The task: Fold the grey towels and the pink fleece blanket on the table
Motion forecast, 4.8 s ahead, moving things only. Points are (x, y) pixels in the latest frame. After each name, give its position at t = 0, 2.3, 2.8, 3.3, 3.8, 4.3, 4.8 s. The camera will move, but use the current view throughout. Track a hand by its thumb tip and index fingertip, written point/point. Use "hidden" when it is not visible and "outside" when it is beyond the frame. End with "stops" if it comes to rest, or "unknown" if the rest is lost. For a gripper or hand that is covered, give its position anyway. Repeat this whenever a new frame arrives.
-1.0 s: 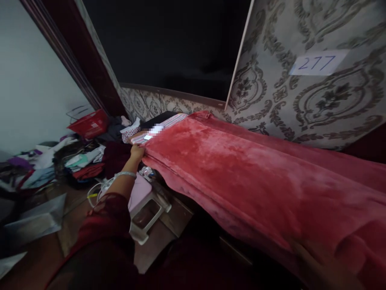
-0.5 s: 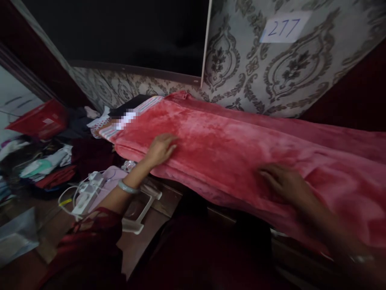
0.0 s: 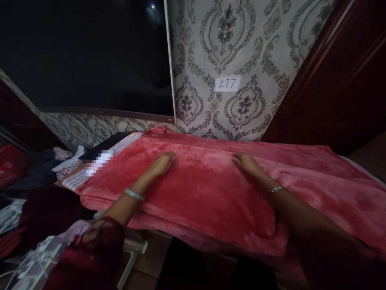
pink fleece blanket: (253, 197) (216, 177) (211, 175) (214, 177) (229, 194) (207, 183) (211, 185)
right hand: (234, 158)/(232, 157) (209, 154)/(209, 153) (209, 155)/(208, 153) (209, 154)/(209, 153) (211, 155)/(210, 151) (270, 189)/(262, 180) outside

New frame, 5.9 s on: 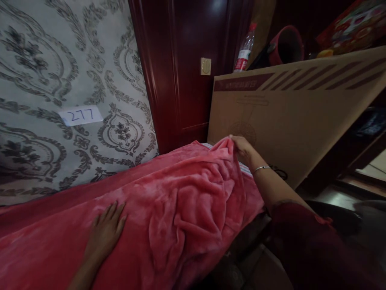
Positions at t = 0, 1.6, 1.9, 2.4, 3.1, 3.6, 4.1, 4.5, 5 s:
pink fleece blanket: (124, 238) (95, 274) (99, 270) (66, 282) (66, 287) (70, 276) (74, 276) (65, 286) outside
left hand: (121, 218)/(122, 205) (123, 216)/(125, 204) (122, 215)/(123, 203) (147, 234)/(149, 235) (156, 220)/(165, 210) (200, 185)/(195, 192) (202, 190)/(203, 189) (188, 208)/(195, 195) (174, 229)/(173, 216)
right hand: (226, 136)/(228, 142) (234, 109)/(238, 110) (205, 120)/(205, 116) (145, 253)/(133, 235) (205, 182)/(202, 182) (235, 230)/(230, 226) (237, 209)/(235, 211) (210, 195)/(206, 190) (217, 161)/(217, 158)

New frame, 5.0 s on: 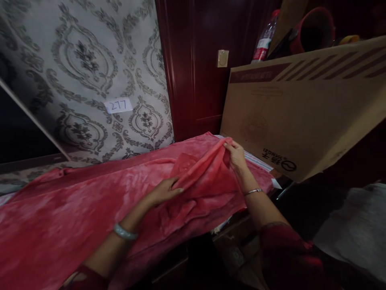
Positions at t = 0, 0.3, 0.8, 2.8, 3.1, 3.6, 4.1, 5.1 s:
pink fleece blanket: (118, 208) (111, 215) (112, 224) (155, 195) (160, 190) (186, 183) (200, 178) (198, 176)
left hand: (184, 190)/(183, 183) (165, 206)/(170, 199) (175, 209)/(176, 207) (185, 147)/(183, 146) (188, 148)/(185, 150) (217, 140)/(214, 143) (214, 131)/(214, 131) (216, 134)/(213, 135)
right hand: (223, 143)/(223, 143) (244, 144)/(246, 144) (253, 157)/(256, 156) (275, 158)/(277, 160) (274, 163)/(277, 165) (267, 165)/(270, 167) (267, 158)/(269, 160) (269, 159)/(267, 163)

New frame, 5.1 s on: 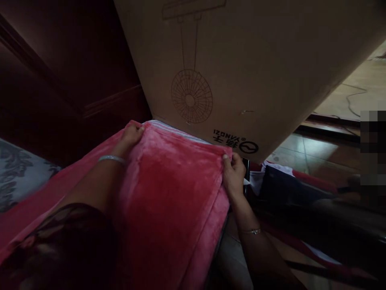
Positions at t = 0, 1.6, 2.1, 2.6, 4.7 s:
pink fleece blanket: (124, 246) outside outside outside (132, 211)
left hand: (143, 128)/(141, 131) (80, 182)/(82, 184) (33, 227)/(30, 233) (20, 232)/(28, 242) (144, 127)/(142, 127)
right hand: (226, 154)/(223, 157) (227, 154)/(231, 157) (227, 157)/(232, 159) unknown

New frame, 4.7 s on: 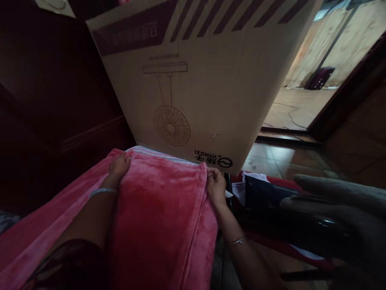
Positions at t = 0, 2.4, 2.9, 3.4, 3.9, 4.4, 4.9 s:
pink fleece blanket: (118, 258) hidden hidden hidden outside outside outside

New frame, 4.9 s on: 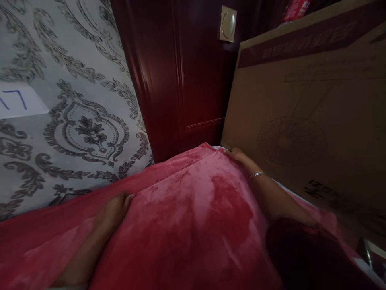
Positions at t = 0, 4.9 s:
pink fleece blanket: (118, 262) outside

